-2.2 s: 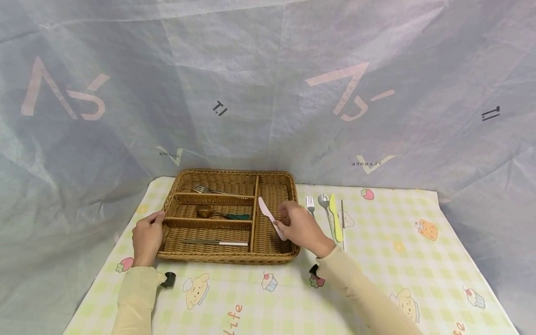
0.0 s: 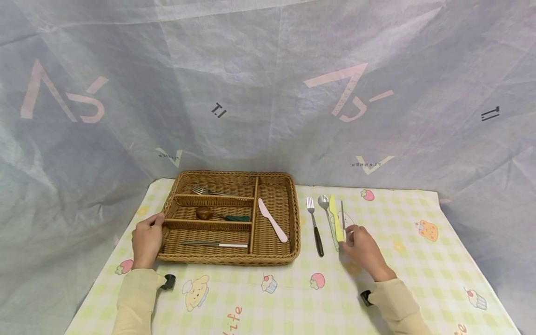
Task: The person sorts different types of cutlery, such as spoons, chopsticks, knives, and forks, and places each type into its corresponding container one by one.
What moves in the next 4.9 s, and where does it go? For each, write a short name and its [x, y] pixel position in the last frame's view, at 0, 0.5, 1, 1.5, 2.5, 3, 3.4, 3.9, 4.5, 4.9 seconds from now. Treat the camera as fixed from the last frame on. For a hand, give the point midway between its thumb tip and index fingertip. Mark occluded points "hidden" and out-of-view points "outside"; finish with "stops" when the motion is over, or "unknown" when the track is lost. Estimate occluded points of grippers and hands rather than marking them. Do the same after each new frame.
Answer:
metal chopstick with white handle: [344, 225] [347, 225] [349, 227] [356, 234] [361, 240] [328, 230] [284, 224] [229, 226] [210, 235] [210, 238]
right hand: [345, 238] [353, 242] [358, 248] [365, 255] [374, 266] [342, 253] [303, 241] [262, 238] [230, 238] [229, 244]

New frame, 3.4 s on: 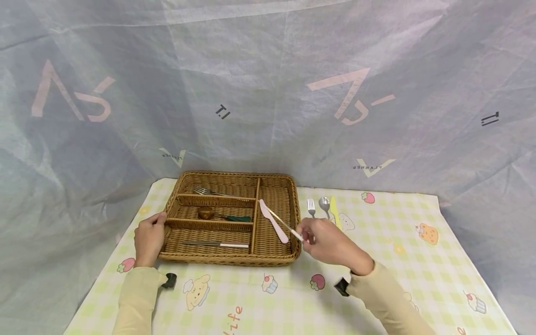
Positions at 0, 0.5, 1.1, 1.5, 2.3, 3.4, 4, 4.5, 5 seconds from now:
metal chopstick with white handle: [286, 225] [230, 226] [212, 235] [212, 238] [218, 239] stops
right hand: [304, 242] [263, 238] [231, 238] [230, 243] [232, 238] [321, 257] [344, 242] [342, 232] [346, 234]

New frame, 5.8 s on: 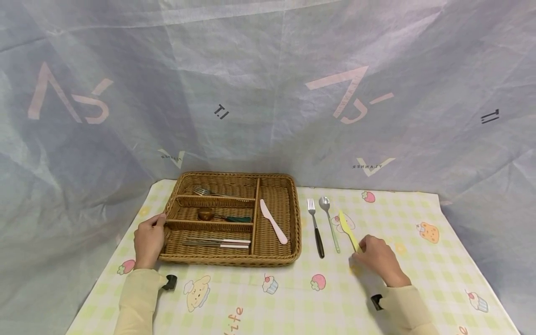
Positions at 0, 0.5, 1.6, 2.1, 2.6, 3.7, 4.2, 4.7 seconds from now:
yellow plastic knife: [351, 234] [345, 230] [289, 210] [280, 210] [279, 214] [273, 211] [278, 217] [278, 217]
right hand: [359, 252] [353, 251] [301, 229] [293, 227] [289, 224] [280, 229] [292, 226] [322, 245]

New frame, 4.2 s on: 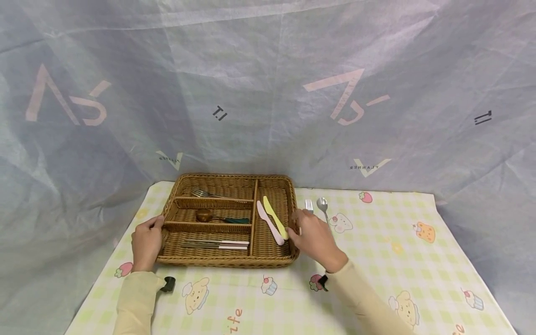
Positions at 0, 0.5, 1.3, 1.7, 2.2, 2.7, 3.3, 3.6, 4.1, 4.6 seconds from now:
metal spoon with pale green handle: [327, 218] [327, 218] [327, 218] [330, 222] [330, 223] [330, 222] [330, 222] [329, 223] [332, 228] [335, 235]
right hand: [290, 227] [320, 245] [334, 235] [339, 241] [338, 243] [338, 244] [338, 245] [337, 245] [340, 250] [343, 256]

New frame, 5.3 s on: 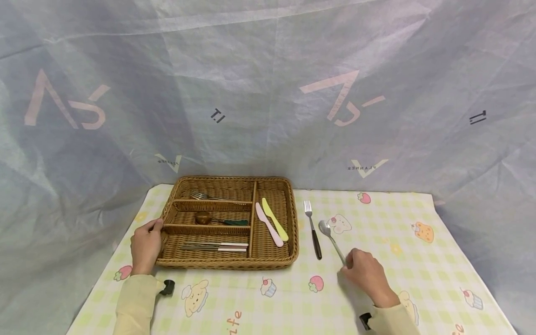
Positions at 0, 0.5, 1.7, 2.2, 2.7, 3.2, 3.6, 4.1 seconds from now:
metal spoon with pale green handle: [336, 246] [333, 252] [287, 223] [250, 199] [215, 197] [205, 209] [210, 215] [209, 220]
right hand: [348, 269] [349, 277] [299, 242] [266, 219] [234, 211] [223, 216] [228, 216] [229, 212]

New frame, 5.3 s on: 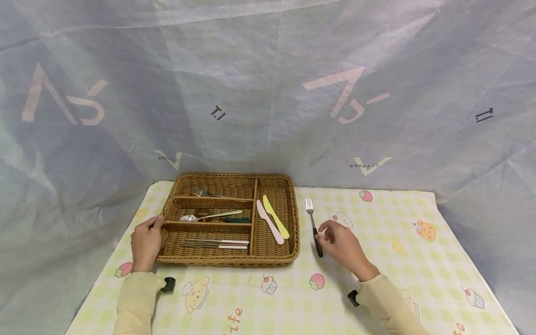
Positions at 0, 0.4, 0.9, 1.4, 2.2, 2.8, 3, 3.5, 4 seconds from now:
metal fork with black handle: [314, 226] [314, 226] [314, 226] [317, 233] [327, 245] [332, 231] [321, 220] [266, 193] hidden
right hand: [319, 235] [318, 237] [316, 237] [322, 245] [337, 257] [343, 243] [332, 230] [278, 200] unknown

